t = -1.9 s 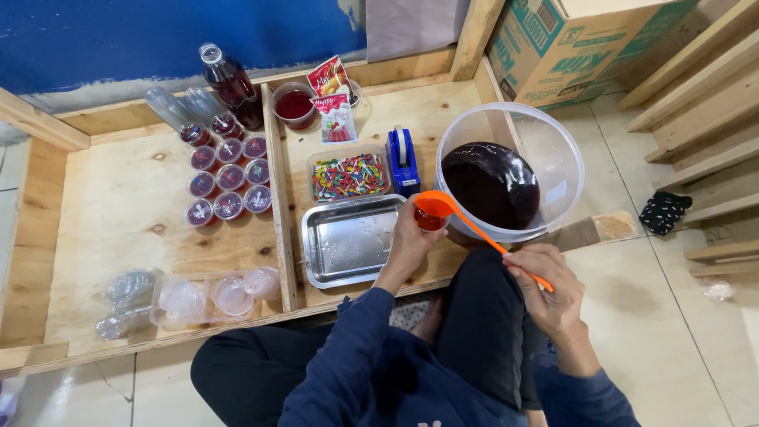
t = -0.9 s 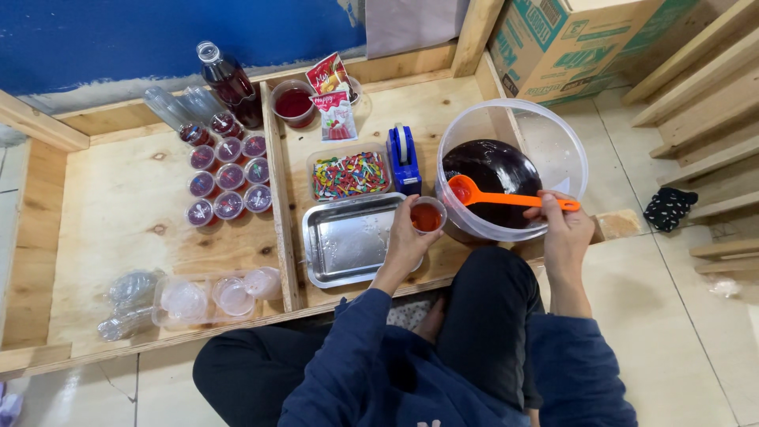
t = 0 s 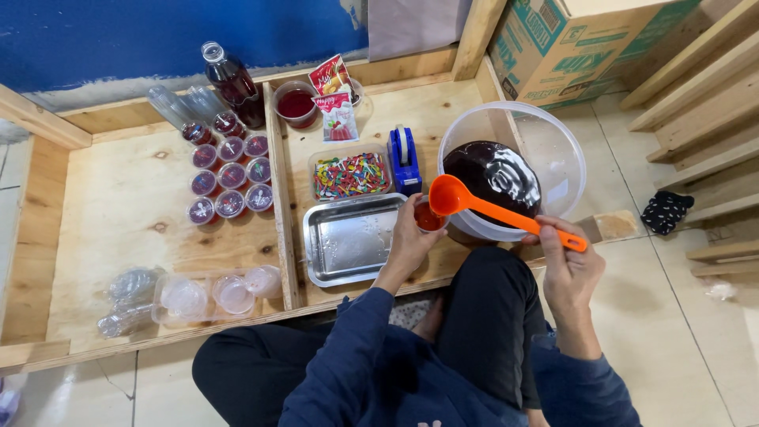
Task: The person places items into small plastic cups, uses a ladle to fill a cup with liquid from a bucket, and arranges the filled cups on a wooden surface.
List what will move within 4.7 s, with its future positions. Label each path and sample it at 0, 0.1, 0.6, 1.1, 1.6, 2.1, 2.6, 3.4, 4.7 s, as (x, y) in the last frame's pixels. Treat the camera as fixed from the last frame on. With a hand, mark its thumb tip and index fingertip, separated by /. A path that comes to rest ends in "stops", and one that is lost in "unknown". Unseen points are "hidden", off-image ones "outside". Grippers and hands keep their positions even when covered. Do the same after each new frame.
orange plastic ladle: (491, 210) (486, 211) (471, 228) (499, 194) (498, 202) (515, 203) (454, 220) (379, 257) (393, 239)
small clear plastic cup: (429, 217) (429, 216) (431, 217) (430, 217) (426, 217) (428, 219) (402, 223) (357, 245) (353, 259)
left hand: (450, 233)/(422, 193) (450, 234)/(422, 194) (450, 235)/(424, 195) (448, 236)/(421, 195) (443, 237)/(418, 197) (444, 237)/(420, 198) (422, 239)/(393, 203) (375, 256)/(343, 227) (370, 269)/(340, 243)
right hand: (544, 226)/(539, 217) (533, 232)/(529, 222) (508, 268)/(504, 260) (532, 206)/(529, 200) (546, 199)/(538, 196) (591, 212)/(579, 209) (504, 233)/(498, 226) (408, 289)/(403, 283) (392, 274)/(391, 257)

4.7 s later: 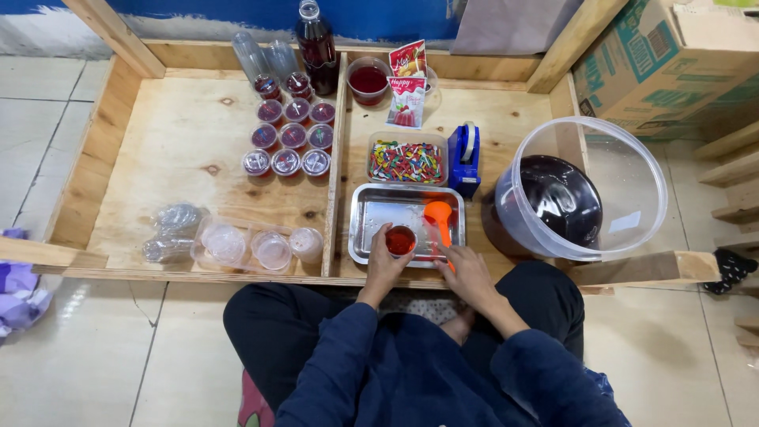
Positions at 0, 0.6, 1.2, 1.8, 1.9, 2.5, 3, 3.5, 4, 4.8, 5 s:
left hand: (415, 254)/(390, 222) (418, 245)/(398, 216) (414, 248)/(398, 219) (403, 251)/(391, 212) (393, 247)/(387, 216) (282, 265)/(282, 250) (270, 250)/(270, 238) (271, 244)/(275, 242) (270, 245)/(276, 245) (257, 246)/(254, 244) (248, 244)/(242, 241)
right hand: (436, 264)/(437, 248) (420, 234)/(414, 223) (418, 237)/(413, 226) (423, 233)/(417, 218) (420, 235)/(412, 222) (340, 282)/(323, 279) (278, 271)/(272, 266) (279, 268)/(276, 267) (278, 269)/(276, 268) (278, 273)/(277, 271) (289, 285)/(285, 276)

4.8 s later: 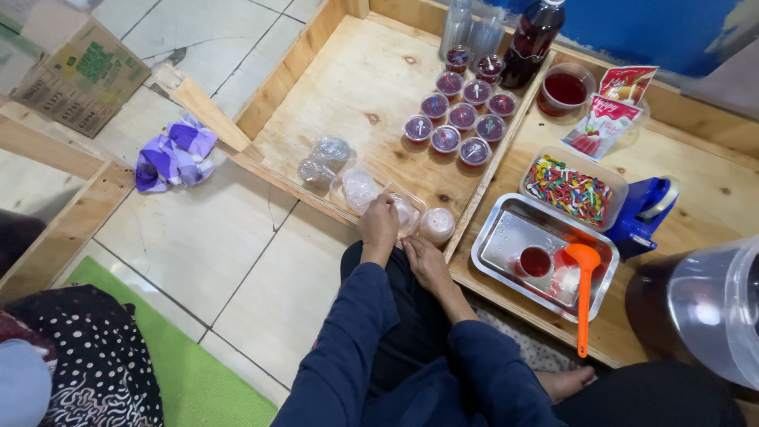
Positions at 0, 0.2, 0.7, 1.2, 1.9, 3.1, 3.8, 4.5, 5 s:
clear plastic cup lid: (397, 209) (397, 211) (482, 215) (548, 258) (531, 262) stops
left hand: (391, 208)/(389, 204) (390, 203)/(386, 198) (470, 215)/(468, 209) (541, 269)/(544, 263) (519, 264)/(518, 248) (522, 270)/(518, 246) (525, 272)/(521, 246) (519, 272)/(519, 247) (521, 272)/(515, 251)
right hand: (403, 242)/(399, 239) (410, 258)/(408, 248) (543, 270)/(538, 258) (571, 265)/(566, 256) (558, 269)/(554, 257) (548, 265)/(550, 250) (531, 274)/(545, 249) stops

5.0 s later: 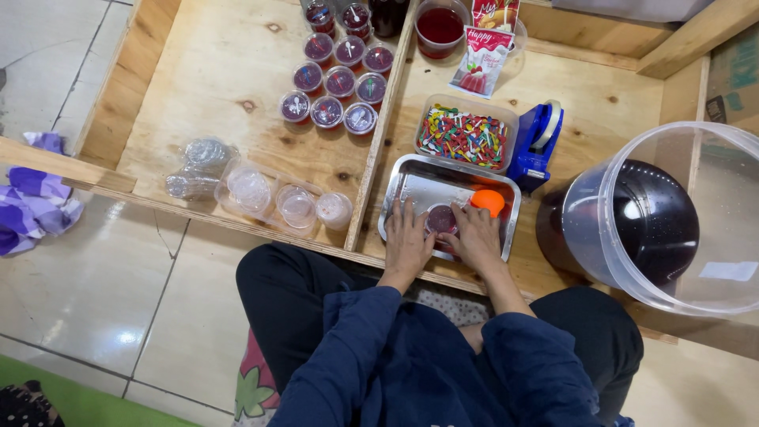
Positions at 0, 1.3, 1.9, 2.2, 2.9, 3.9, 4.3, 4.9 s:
left hand: (434, 234)/(425, 214) (435, 234)/(431, 207) (434, 236)/(428, 218) (434, 236)/(426, 221) (432, 234)/(425, 212) (437, 233)/(434, 206) stops
right hand: (442, 235)/(454, 205) (441, 233)/(453, 203) (443, 234)/(454, 204) (440, 235)/(453, 203) (443, 236)/(453, 206) (449, 235)/(454, 210) (451, 231)/(462, 216) (458, 234)/(458, 203)

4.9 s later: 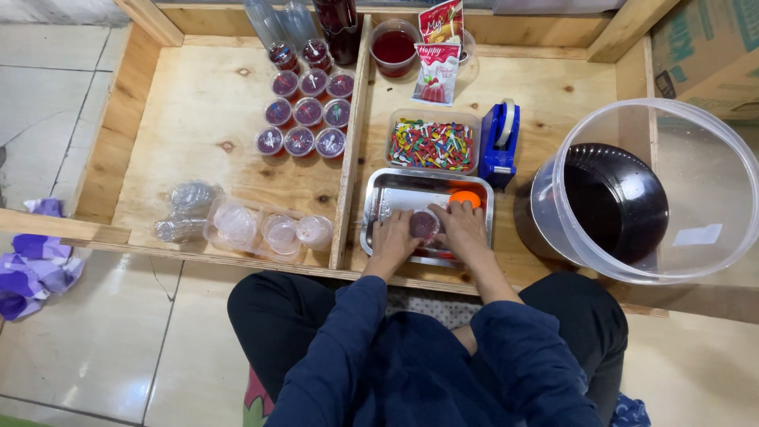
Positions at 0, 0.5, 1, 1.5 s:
left hand: (419, 239)/(411, 211) (419, 240)/(414, 211) (407, 220)/(419, 208) (411, 237)/(412, 211)
right hand: (437, 238)/(433, 208) (430, 240)/(428, 212) (424, 240)/(433, 212) (421, 242)/(425, 207)

